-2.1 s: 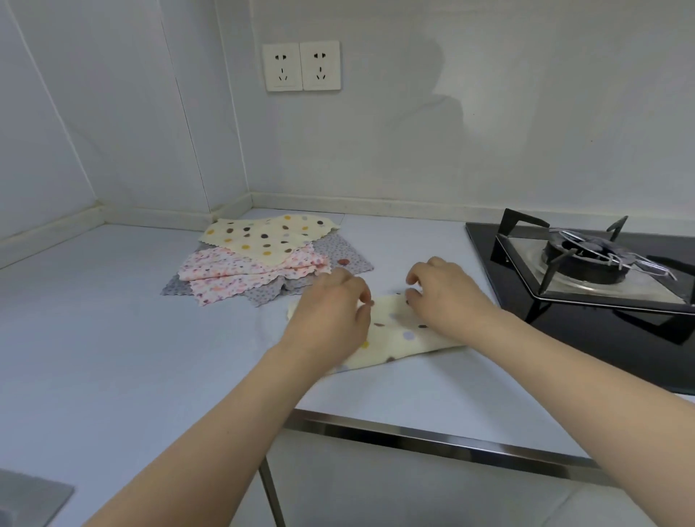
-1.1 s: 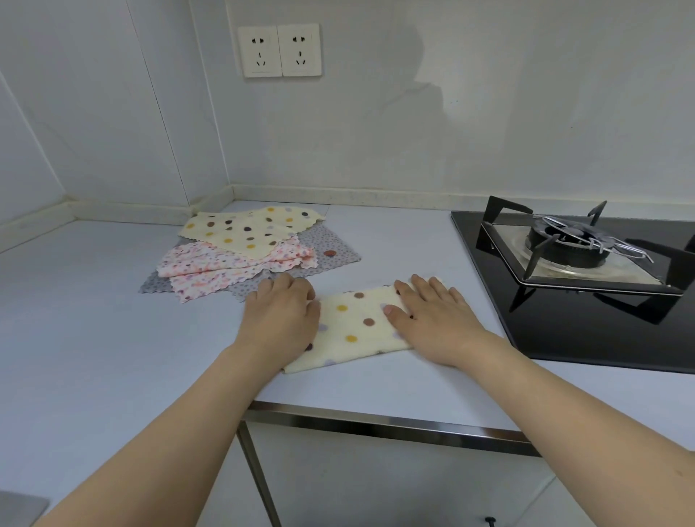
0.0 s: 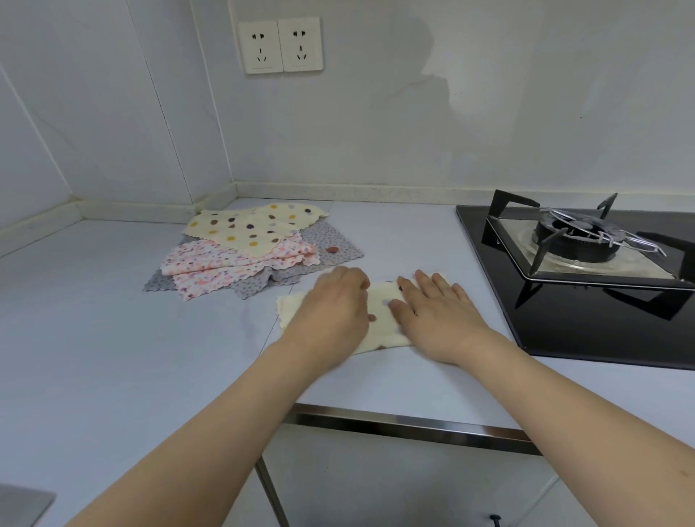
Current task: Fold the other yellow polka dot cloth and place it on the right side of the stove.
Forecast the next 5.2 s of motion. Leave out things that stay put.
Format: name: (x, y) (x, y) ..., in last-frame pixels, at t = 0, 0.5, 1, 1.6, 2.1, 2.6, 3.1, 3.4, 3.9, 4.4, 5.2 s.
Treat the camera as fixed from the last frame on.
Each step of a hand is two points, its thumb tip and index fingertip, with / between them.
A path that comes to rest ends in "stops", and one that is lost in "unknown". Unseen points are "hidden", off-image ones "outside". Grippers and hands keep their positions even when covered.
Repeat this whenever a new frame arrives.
yellow polka dot cloth: (376, 318) (365, 317) (365, 321) (365, 315) (362, 315) (361, 313) (356, 313) (365, 314) (366, 339) (373, 340) (387, 301)
left hand: (357, 292)/(362, 284) (333, 305)/(330, 282) (305, 302)/(300, 301) (300, 283)/(300, 285) (292, 288)/(300, 285) (291, 284)/(295, 290) (285, 299)/(286, 308) (271, 323)/(281, 327) (272, 412)/(298, 359) (326, 421)/(327, 358) (361, 261)/(356, 273)
right hand: (396, 302)/(401, 275) (399, 301)/(401, 274) (415, 288)/(406, 275) (412, 291)/(404, 272) (389, 299)/(377, 282) (327, 326)/(367, 295) (344, 317)/(348, 283) (299, 419)/(326, 366) (377, 397)/(375, 399) (393, 389)/(374, 374) (424, 265)/(423, 288)

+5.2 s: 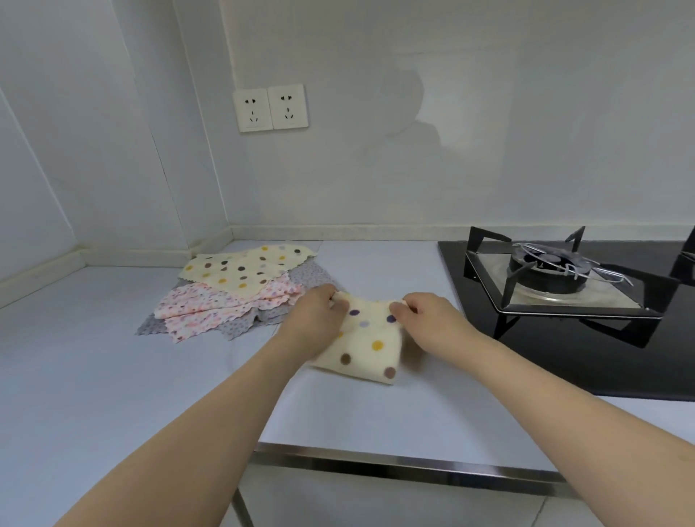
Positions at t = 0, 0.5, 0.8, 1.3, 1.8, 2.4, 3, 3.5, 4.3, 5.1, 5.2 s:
yellow polka dot cloth: (364, 339) (369, 348) (378, 348) (347, 330) (363, 328) (363, 336) (367, 320) (382, 314) (390, 310) (394, 316) (395, 316)
left hand: (340, 301)/(334, 312) (344, 310)/(335, 310) (363, 312)/(352, 309) (373, 360)/(374, 339) (362, 356)/(358, 355) (359, 287)/(353, 303) (343, 290)/(332, 286) (367, 283)/(369, 286) (358, 271)/(357, 285) (365, 278)/(361, 295) (366, 279)/(363, 297)
right hand: (397, 303)/(398, 326) (396, 321)/(408, 333) (393, 321)/(405, 333) (392, 322)/(401, 332) (392, 320)/(403, 320) (391, 308)/(395, 300) (398, 287)/(402, 285) (407, 279)/(416, 264) (428, 273)/(416, 282) (429, 280)/(419, 288) (430, 280)/(419, 287)

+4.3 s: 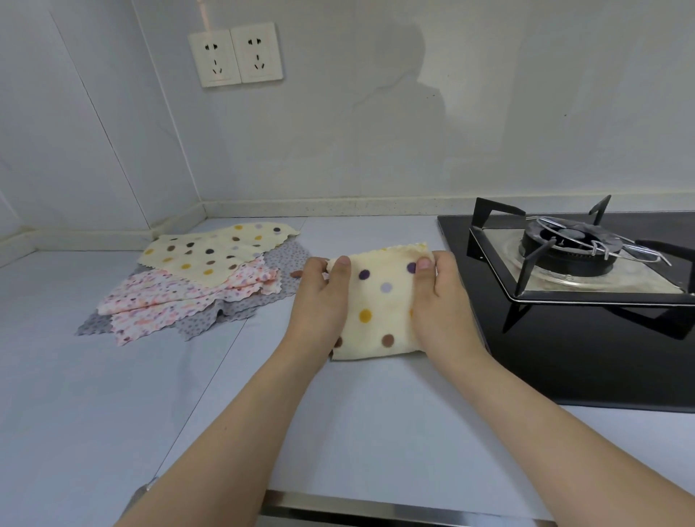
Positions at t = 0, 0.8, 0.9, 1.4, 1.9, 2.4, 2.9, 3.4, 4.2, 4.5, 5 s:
yellow polka dot cloth: (380, 303) (384, 308) (385, 307) (385, 310) (533, 166) outside outside outside outside outside outside
left hand: (341, 254)/(340, 271) (350, 262)/(344, 284) (351, 264)/(347, 286) (344, 264)/(341, 281) (481, 61)/(474, 90) outside outside outside outside outside outside
right hand: (427, 256)/(413, 266) (429, 263)/(416, 273) (430, 264)/(416, 272) (434, 266)/(414, 277) (636, 85)/(597, 118) outside outside outside outside outside outside

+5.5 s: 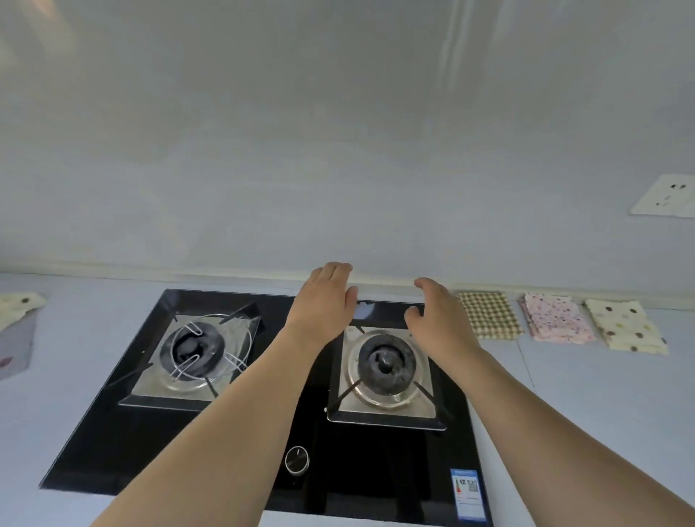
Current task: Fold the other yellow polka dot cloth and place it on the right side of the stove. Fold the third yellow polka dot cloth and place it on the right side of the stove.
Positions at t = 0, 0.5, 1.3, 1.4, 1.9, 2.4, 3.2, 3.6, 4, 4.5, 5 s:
yellow polka dot cloth: (13, 308) (13, 308) (13, 308) (13, 308) (0, 319) outside outside (30, 414) (19, 440) (23, 432) (16, 440)
left hand: (353, 282)/(350, 260) (156, 286)/(163, 267) outside outside outside outside outside outside outside outside outside
right hand: (411, 304)/(416, 277) (210, 297)/(220, 269) outside outside (16, 325)/(13, 313) outside outside outside outside outside outside

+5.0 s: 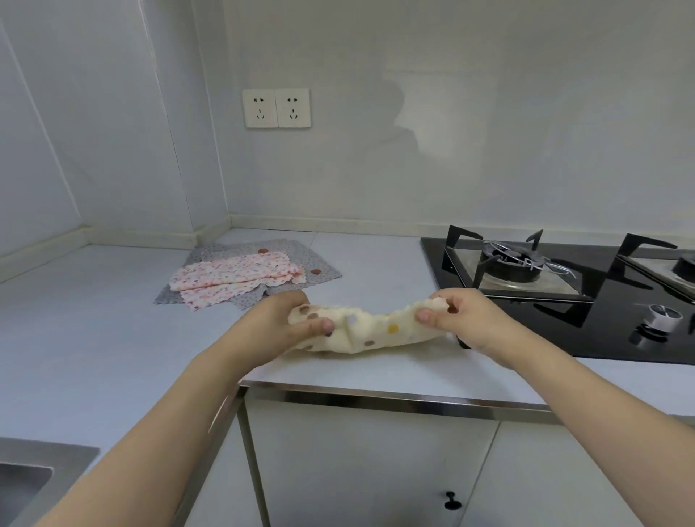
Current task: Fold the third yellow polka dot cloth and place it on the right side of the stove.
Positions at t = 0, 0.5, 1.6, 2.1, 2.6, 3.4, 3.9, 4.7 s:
yellow polka dot cloth: (367, 329) (364, 305) (388, 292) (392, 288) (393, 292) (360, 331) (345, 329) (360, 322)
left hand: (332, 316)/(307, 324) (305, 277)/(289, 281) (307, 284)/(317, 277) (312, 292)/(299, 302) (297, 278)/(301, 285) (283, 294)/(273, 319) (286, 307)/(282, 316) (342, 299)/(339, 296)
right hand: (415, 315)/(423, 322) (437, 265)/(442, 280) (448, 238)/(458, 242) (455, 232)/(458, 239) (461, 234)/(457, 242) (417, 276)/(420, 289) (392, 284)/(401, 289) (397, 278)/(404, 285)

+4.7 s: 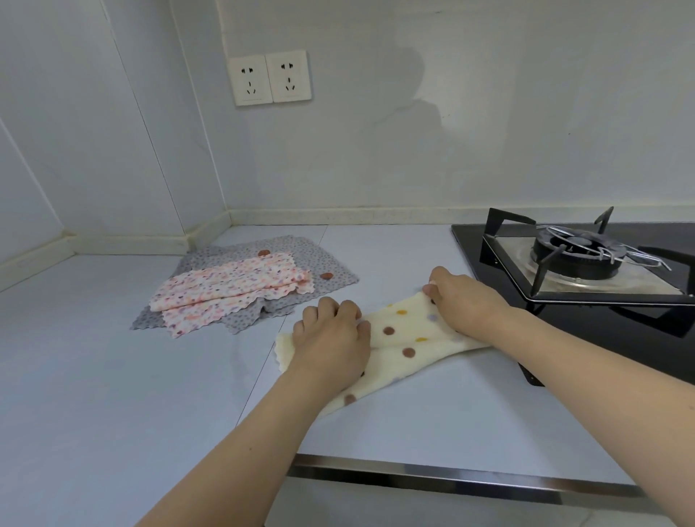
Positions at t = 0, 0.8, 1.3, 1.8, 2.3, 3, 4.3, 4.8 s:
yellow polka dot cloth: (386, 346) (393, 341) (395, 341) (373, 353) (369, 355) (342, 385) (388, 368) (391, 370)
left hand: (360, 316)/(356, 311) (419, 340)/(390, 311) (432, 355)/(388, 307) (327, 340)/(326, 312) (257, 374)/(298, 334) (297, 384)/(307, 369) (334, 340)/(341, 329) (401, 384)/(376, 354)
right hand: (430, 282)/(439, 291) (433, 282)/(446, 282) (420, 313)/(423, 296) (416, 313)/(420, 288) (304, 462)/(337, 409) (374, 356)/(378, 371) (431, 332)/(429, 353) (430, 348)/(431, 350)

